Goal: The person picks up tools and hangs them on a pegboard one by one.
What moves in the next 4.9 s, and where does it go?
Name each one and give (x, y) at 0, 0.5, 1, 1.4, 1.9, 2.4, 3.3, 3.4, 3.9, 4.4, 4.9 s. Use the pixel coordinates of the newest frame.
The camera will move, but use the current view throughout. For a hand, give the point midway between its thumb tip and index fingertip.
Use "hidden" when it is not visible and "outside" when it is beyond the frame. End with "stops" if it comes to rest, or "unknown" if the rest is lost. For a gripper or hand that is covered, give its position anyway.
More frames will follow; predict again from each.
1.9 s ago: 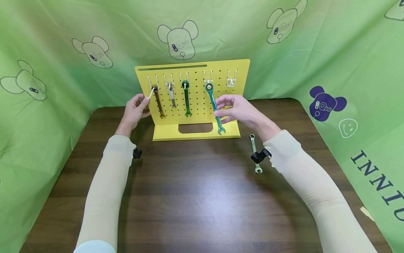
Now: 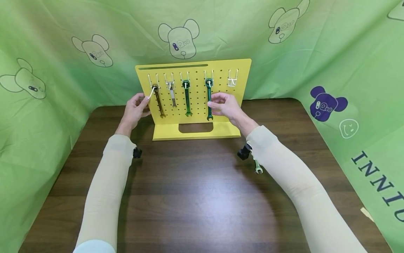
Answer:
silver combination wrench: (256, 161) (256, 161) (256, 161) (256, 161) (256, 161) (255, 153) (259, 151) (259, 151) (261, 148) stops
right hand: (219, 101) (221, 106) (240, 112) (262, 136) (266, 146) (264, 146) (265, 147) (265, 146) (265, 143) stops

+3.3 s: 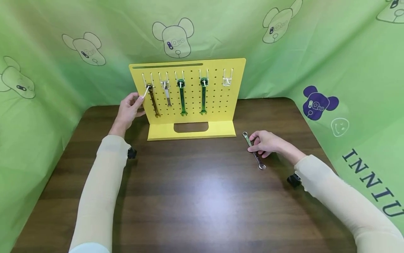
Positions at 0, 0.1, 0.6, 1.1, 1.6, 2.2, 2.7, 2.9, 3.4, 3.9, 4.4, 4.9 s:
silver combination wrench: (254, 150) (254, 150) (256, 147) (256, 147) (257, 146) (255, 145) (249, 133) (245, 125) (237, 108) (231, 105) (228, 103) (228, 100)
right hand: (260, 145) (260, 145) (260, 141) (259, 142) (259, 142) (258, 140) (252, 126) (249, 119) (242, 101) (238, 98) (237, 96) (236, 94)

